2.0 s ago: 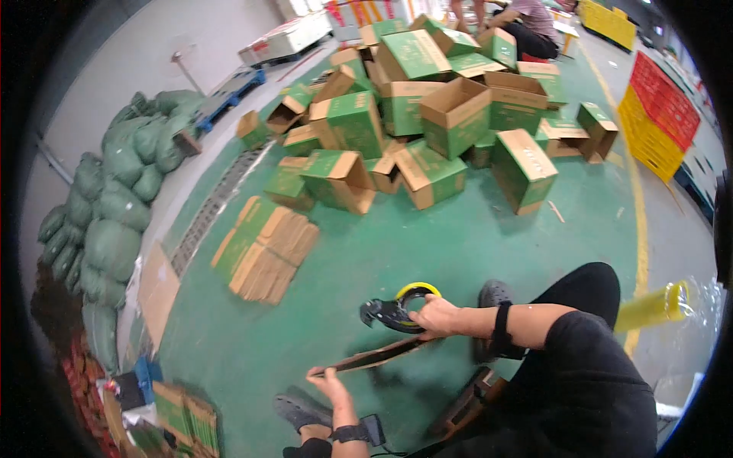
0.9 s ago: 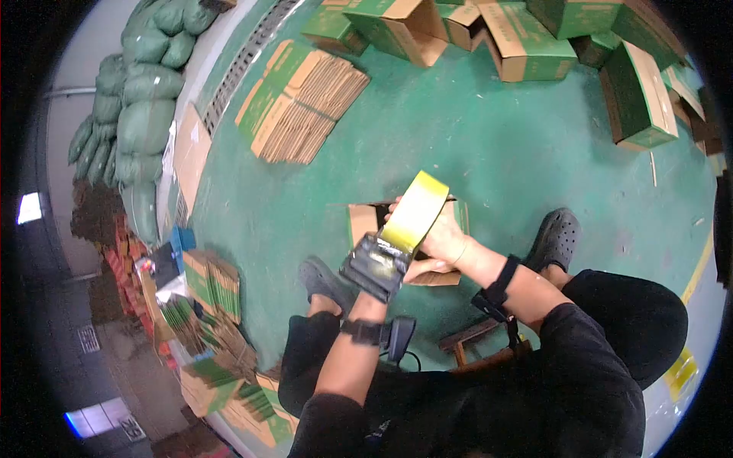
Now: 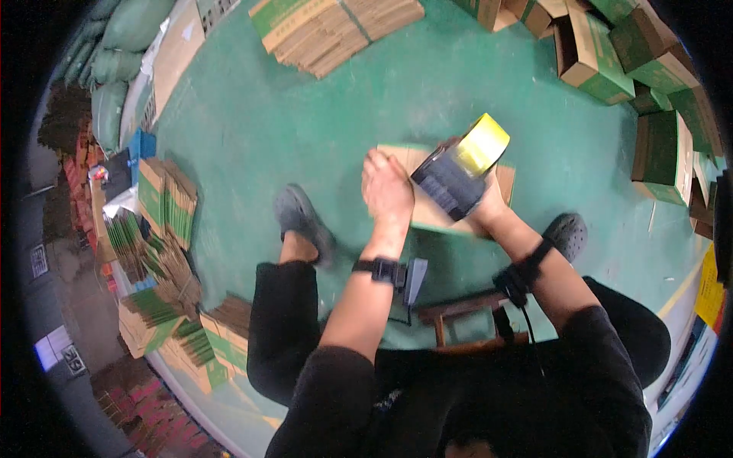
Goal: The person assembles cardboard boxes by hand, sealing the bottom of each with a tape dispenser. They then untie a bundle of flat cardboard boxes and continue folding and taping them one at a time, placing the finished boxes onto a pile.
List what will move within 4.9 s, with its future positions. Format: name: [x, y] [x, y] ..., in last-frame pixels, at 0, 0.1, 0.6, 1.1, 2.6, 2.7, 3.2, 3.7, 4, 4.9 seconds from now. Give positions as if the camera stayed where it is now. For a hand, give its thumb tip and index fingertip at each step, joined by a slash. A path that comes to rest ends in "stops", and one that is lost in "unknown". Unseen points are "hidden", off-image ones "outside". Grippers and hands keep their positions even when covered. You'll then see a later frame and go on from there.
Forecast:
black tape dispenser with yellow tape roll: [460, 168] [437, 178] [395, 115] [320, 176] [568, 210] [671, 100] hidden hidden hidden [677, 140]
green and brown cardboard box: [444, 192] [451, 188] [476, 167] [455, 178] [456, 53] hidden hidden hidden hidden hidden
left hand: [393, 160]/[374, 153] [394, 163]/[374, 154] [441, 232]/[434, 194] [433, 227]/[423, 196] unknown
right hand: [451, 174]/[445, 156] [449, 183]/[440, 167] [442, 174]/[428, 129] [287, 169]/[298, 155] [604, 175]/[569, 162] [698, 124]/[667, 85] unknown

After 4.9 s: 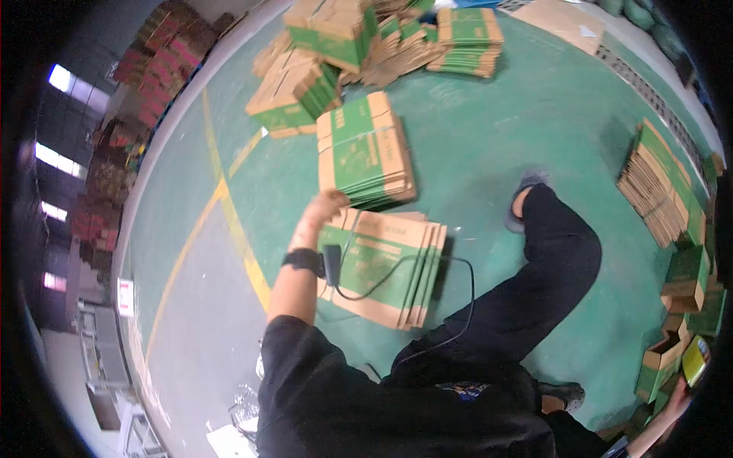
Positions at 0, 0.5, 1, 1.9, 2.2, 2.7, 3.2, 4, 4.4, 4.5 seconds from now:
black tape dispenser with yellow tape roll: hidden [678, 346] [649, 372] [641, 417] [629, 436] [625, 416] [629, 408] [616, 368] [598, 370] [605, 367]
bundle of flat cardboard boxes: [380, 266] [370, 265] [377, 267] [567, 230] [680, 179] [626, 300] [622, 315] [603, 306] [602, 302] [601, 300]
grey plastic strap: [350, 235] [352, 241] [359, 250] [528, 65] [612, 125] [625, 229] [622, 281] [601, 288] [600, 286] [653, 231]
left hand: [344, 200]/[345, 197] [355, 269]/[346, 267] [356, 269]/[353, 271] [459, 47]/[456, 59] [678, 72]/[672, 84] [628, 266]/[615, 271] [618, 285]/[614, 288] [582, 291]/[581, 290] [585, 285]/[584, 286] [587, 278]/[587, 280]

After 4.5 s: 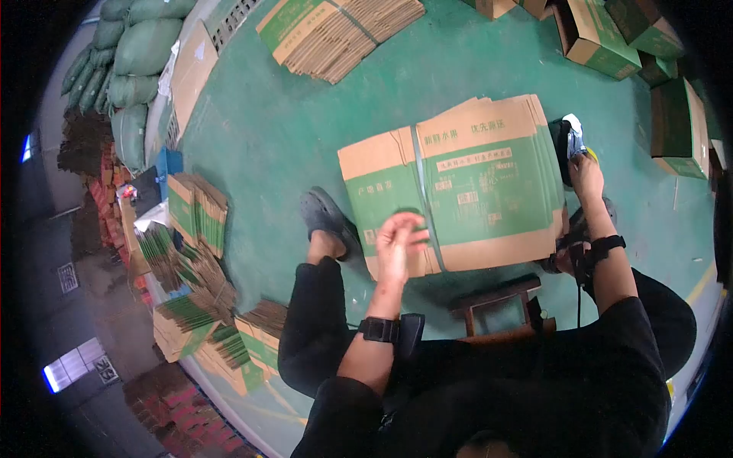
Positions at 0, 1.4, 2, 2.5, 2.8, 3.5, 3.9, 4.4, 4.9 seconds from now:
bundle of flat cardboard boxes: [452, 189] [376, 56] [378, 61] [395, 86] stops
grey plastic strap: [423, 195] [423, 195] [423, 195] [423, 195] [359, 100] [359, 106] [363, 102] [364, 104] [365, 96]
left hand: [405, 224]/[410, 219] [272, 98]/[263, 108] [282, 108]/[281, 113] [284, 143]/[290, 147] [417, 142]/[411, 142] [421, 136]/[422, 138] [422, 135]/[425, 143] [424, 137]/[426, 144] [424, 133]/[428, 138]
right hand: [570, 169]/[577, 162] [512, 54]/[506, 48] [456, 9]/[452, 8] [436, 145]/[437, 129] [435, 146]/[431, 131] [436, 142]/[429, 135] [426, 135]/[432, 134] [432, 137]/[436, 138] [453, 152]/[454, 152]

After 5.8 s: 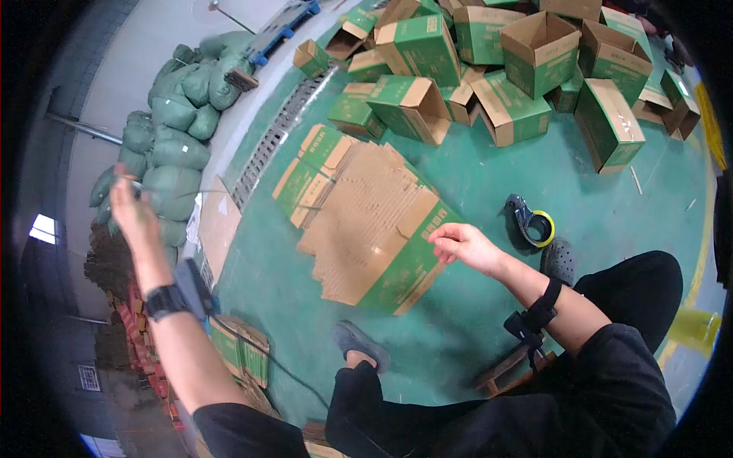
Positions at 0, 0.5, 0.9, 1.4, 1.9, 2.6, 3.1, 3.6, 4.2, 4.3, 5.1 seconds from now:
grey plastic strap: [172, 191] [479, 141] hidden hidden hidden hidden hidden hidden hidden hidden hidden
left hand: [115, 177]/[121, 170] [459, 352]/[465, 320] [630, 371]/[629, 365] [516, 294]/[515, 292] [514, 294]/[510, 289] [486, 303]/[485, 288] [468, 353]/[469, 342] outside outside [419, 448]/[419, 435] outside
right hand: [438, 241]/[432, 242] [504, 237]/[426, 229] unknown

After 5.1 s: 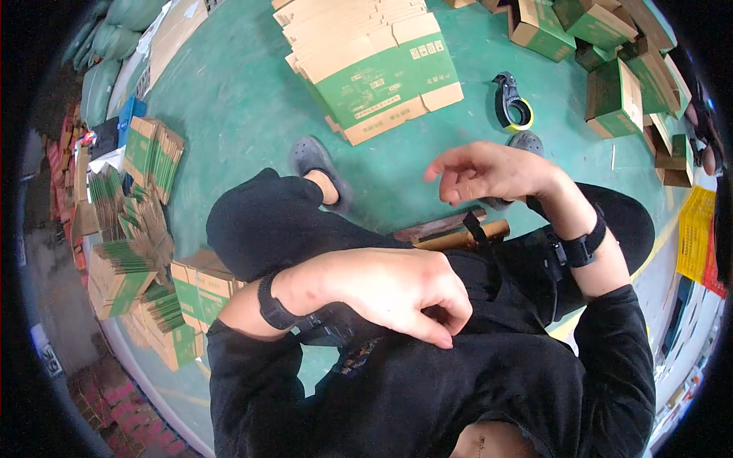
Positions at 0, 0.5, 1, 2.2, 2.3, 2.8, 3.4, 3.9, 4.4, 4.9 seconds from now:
bundle of flat cardboard boxes: [372, 63] [372, 63] [372, 63] [370, 38] [373, 42] [344, 36] [349, 19] [345, 26] stops
left hand: [448, 347]/[440, 329] [447, 328]/[434, 307] [415, 222]/[409, 214] outside outside outside [329, 26]/outside unknown
right hand: [448, 197]/[435, 184] [495, 337]/[503, 319] [480, 184]/[481, 196] [405, 74]/[401, 80] [404, 76]/[400, 81] [358, 55]/[354, 63] [410, 24]/[403, 31] unknown

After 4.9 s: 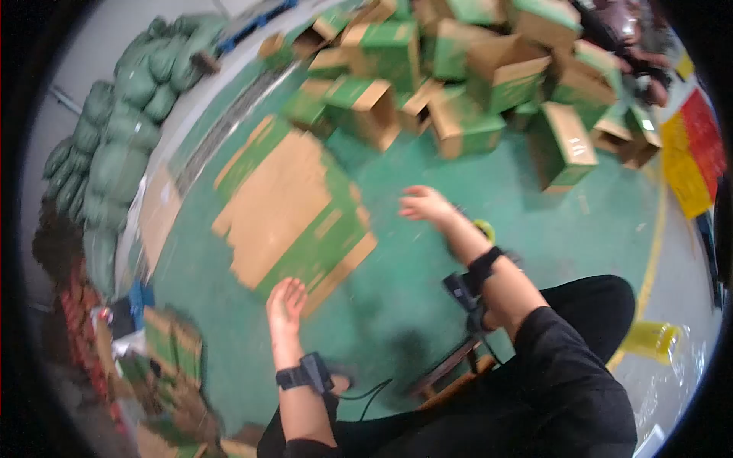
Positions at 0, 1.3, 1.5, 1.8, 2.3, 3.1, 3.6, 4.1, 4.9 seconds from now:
black tape dispenser with yellow tape roll: [479, 229] [406, 170] [397, 172] [463, 216] [372, 207] [370, 235] [380, 306] [393, 273] [351, 288]
green and brown cardboard box: hidden hidden hidden hidden [298, 253] [314, 275] [351, 347] [352, 331] [334, 317]
small wooden stool: [452, 376] [417, 388] [402, 383] stops
left hand: [284, 283]/[287, 278] [392, 393]/[397, 395] [373, 346]/[374, 338] [335, 330]/[335, 321] [289, 276]/[271, 257] [316, 285]/[311, 275] [345, 347]/[336, 334] [300, 330]/[280, 320] [320, 320]/[292, 305]
right hand: [405, 202]/[407, 194] [388, 168]/[389, 169] [362, 161]/[360, 155] [432, 269]/[396, 220] [363, 243]/[355, 229] [367, 286]/[372, 263] [380, 351]/[394, 321] [394, 320]/[407, 295] [348, 297]/[338, 280]

